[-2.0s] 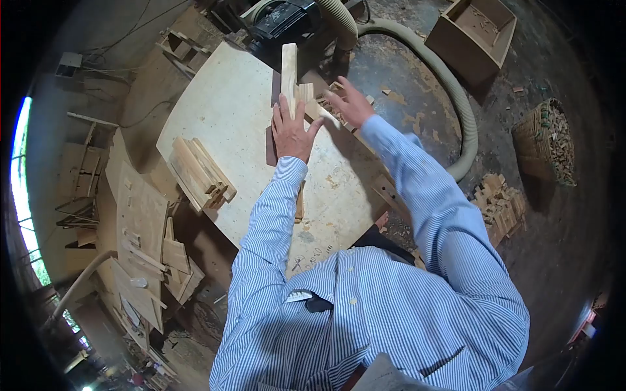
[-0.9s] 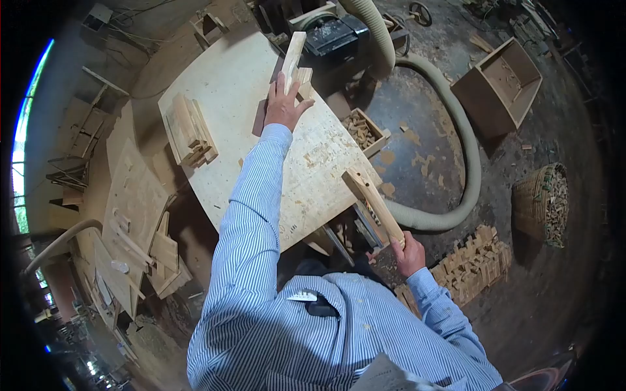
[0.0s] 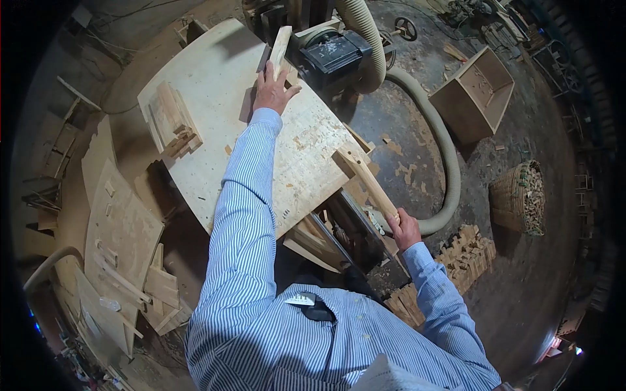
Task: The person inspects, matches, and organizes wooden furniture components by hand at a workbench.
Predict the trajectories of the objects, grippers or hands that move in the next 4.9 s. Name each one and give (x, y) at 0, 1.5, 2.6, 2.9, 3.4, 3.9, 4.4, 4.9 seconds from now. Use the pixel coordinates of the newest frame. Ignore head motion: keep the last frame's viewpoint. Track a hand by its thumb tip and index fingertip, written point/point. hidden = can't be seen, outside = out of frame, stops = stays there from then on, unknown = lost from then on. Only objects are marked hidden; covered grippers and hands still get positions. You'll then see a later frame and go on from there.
pale sliding saw table with wooden fence and handle: (252, 132) (313, 153) (269, 204) (262, 198) (261, 190) (266, 187) (273, 185) (283, 171)
pale wooden strip: hidden hidden (151, 196) (151, 196) (150, 186) (261, 127) (289, 103) (296, 93)
left hand: (299, 88)/(286, 69) (357, 97)/(345, 74) (177, 227)/(154, 219) (191, 211)/(159, 196) (162, 216)/(155, 205) (260, 167)/(255, 151) (290, 131)/(276, 118) (294, 108)/(284, 101)
right hand: (388, 214)/(395, 217) (432, 264)/(435, 261) (427, 285)/(430, 282) (421, 286)/(424, 283) (423, 284)/(426, 284) (422, 277)/(426, 276) (425, 275)/(430, 275) (418, 259)/(423, 252)

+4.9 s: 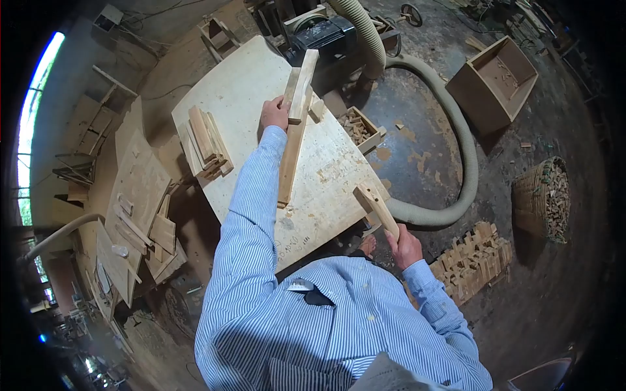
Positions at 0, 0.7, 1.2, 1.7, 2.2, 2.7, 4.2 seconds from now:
pale sliding saw table with wooden fence and handle: (277, 152) (259, 132) (250, 124) (285, 160) (290, 148) (283, 146) (256, 138)
pale wooden strip: (291, 91) (275, 74) (269, 71) (286, 91) (296, 82) (295, 83) (275, 76)
left hand: (290, 103)/(283, 98) (274, 86)/(268, 82) (269, 81)/(264, 76) (281, 111)/(275, 106) (290, 100)/(284, 97) (292, 103)/(287, 92) (276, 89)/(273, 84)
right hand: (387, 233)/(396, 229) (372, 212)/(381, 210) (357, 192)/(367, 194) (389, 226)/(397, 224) (396, 224)/(405, 225) (391, 229)/(400, 229) (362, 206)/(373, 207)

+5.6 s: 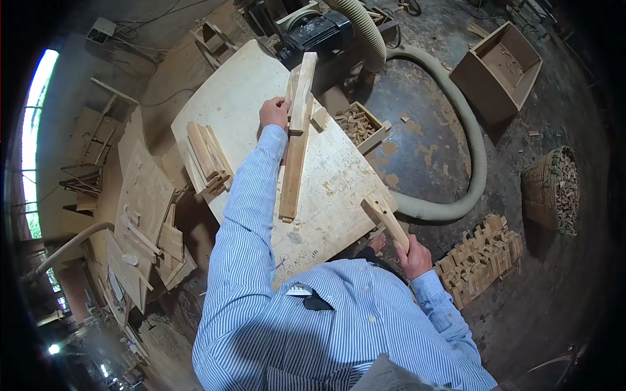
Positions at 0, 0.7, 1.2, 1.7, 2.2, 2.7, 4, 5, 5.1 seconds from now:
pale sliding saw table with wooden fence and handle: (279, 159) (273, 149) (252, 131) (249, 151) (258, 153) (269, 155) (265, 141) (244, 126) (247, 129)
pale wooden strip: (291, 89) (286, 81) (268, 68) (262, 82) (276, 82) (287, 83) (280, 69) (263, 60) (267, 63)
left hand: (287, 101)/(283, 99) (286, 91)/(280, 90) (268, 75)/(264, 76) (262, 87)/(260, 88) (276, 92)/(271, 88) (286, 94)/(280, 88) (278, 76)/(273, 77) (264, 66)/(261, 67) (268, 69)/(264, 70)
right hand: (397, 244)/(406, 244) (390, 234)/(399, 232) (361, 202)/(372, 203) (358, 216)/(368, 214) (374, 226)/(385, 226) (393, 235)/(403, 234) (382, 222)/(393, 222) (353, 194)/(365, 197) (359, 201)/(371, 204)

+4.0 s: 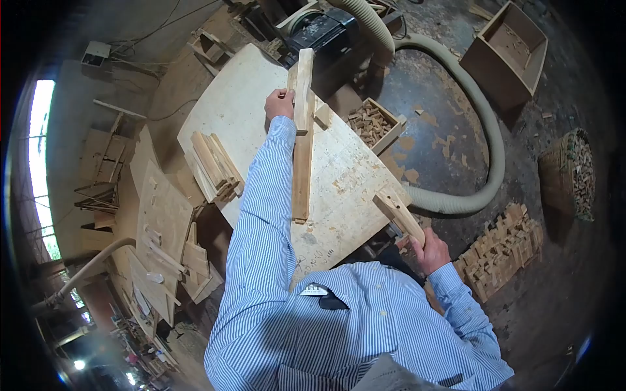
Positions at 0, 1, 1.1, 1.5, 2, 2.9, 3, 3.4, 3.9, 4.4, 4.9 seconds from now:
pale sliding saw table with wooden fence and handle: (287, 164) (275, 145) (279, 147) (289, 163) (290, 171) (295, 172) (295, 173) (295, 169) (277, 141) (274, 138) (290, 164)
pale wooden strip: (291, 82) (271, 73) (276, 75) (295, 91) (297, 88) (303, 86) (302, 86) (301, 88) (274, 65) (269, 67) (287, 92)
left hand: (290, 90)/(285, 91) (273, 79)/(270, 80) (278, 82)/(274, 83) (298, 98)/(292, 97) (297, 96)/(287, 94) (300, 92)/(299, 96) (300, 93)/(299, 98) (298, 95)/(298, 98) (272, 70)/(271, 73) (268, 69)/(267, 72) (288, 100)/(287, 100)
right hand: (412, 239)/(422, 237) (383, 214)/(394, 214) (389, 220)/(400, 220) (417, 248)/(427, 245) (423, 250)/(434, 249) (425, 255)/(434, 252) (425, 255)/(435, 253) (420, 252)/(429, 250) (383, 206)/(394, 205) (375, 203)/(387, 202) (409, 249)/(418, 247)

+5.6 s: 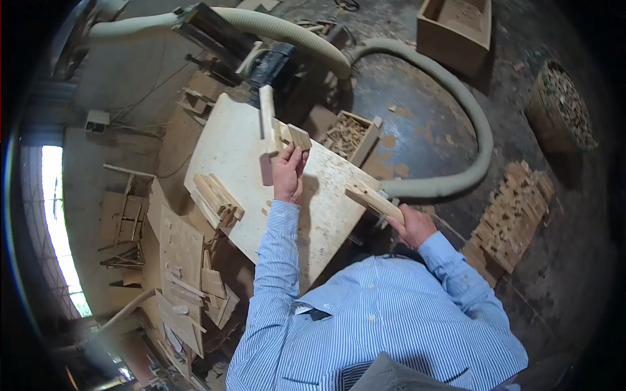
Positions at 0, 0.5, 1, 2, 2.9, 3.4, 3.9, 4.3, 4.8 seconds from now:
pale wooden strip: (298, 138) (403, 153) (463, 173) hidden hidden hidden hidden hidden hidden
reddish-tan wooden strip: (207, 194) (207, 194) (207, 194) (207, 194) (207, 194) (216, 186) (260, 139) (267, 127) (268, 127)
left hand: (297, 148)/(298, 141) (398, 165)/(398, 154) (417, 181)/(416, 165) (374, 216)/(373, 206) (172, 326)/(184, 323) (206, 196)/(195, 204) (246, 152)/(238, 153) (258, 137)/(254, 135) (259, 135)/(254, 133)
right hand: (391, 220)/(400, 212) (419, 197)/(425, 178) (462, 178)/(463, 175) (450, 154)/(443, 147) (358, 233)/(363, 215) (353, 234)/(361, 218) (348, 209)/(363, 203) (350, 202)/(366, 198) (355, 201)/(368, 196)

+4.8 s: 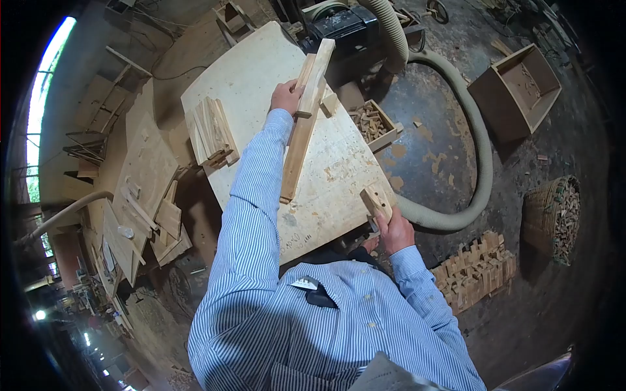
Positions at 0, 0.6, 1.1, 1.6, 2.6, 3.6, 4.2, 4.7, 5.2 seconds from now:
pale sliding saw table with wooden fence and handle: (286, 144) (281, 125) (289, 126) (292, 137) (283, 139) (280, 121) (281, 136) (284, 147) (281, 141)
reddish-tan wooden strip: (303, 77) (299, 64) (309, 65) (308, 75) (302, 69) (297, 57) (290, 63) (306, 78) (306, 68)
left hand: (302, 86)/(296, 80) (292, 72)/(287, 67) (304, 75)/(299, 70) (301, 91)/(296, 81) (296, 79)/(292, 77) (290, 62)/(285, 64) (285, 73)/(278, 64) (306, 89)/(300, 90) (303, 76)/(301, 78)
right hand: (379, 213)/(390, 212) (363, 187)/(377, 188) (371, 179)/(384, 184) (377, 193)/(388, 196) (373, 204)/(386, 204) (359, 175)/(372, 182) (375, 203)/(388, 206) (388, 219)/(399, 216) (377, 212)/(389, 212)

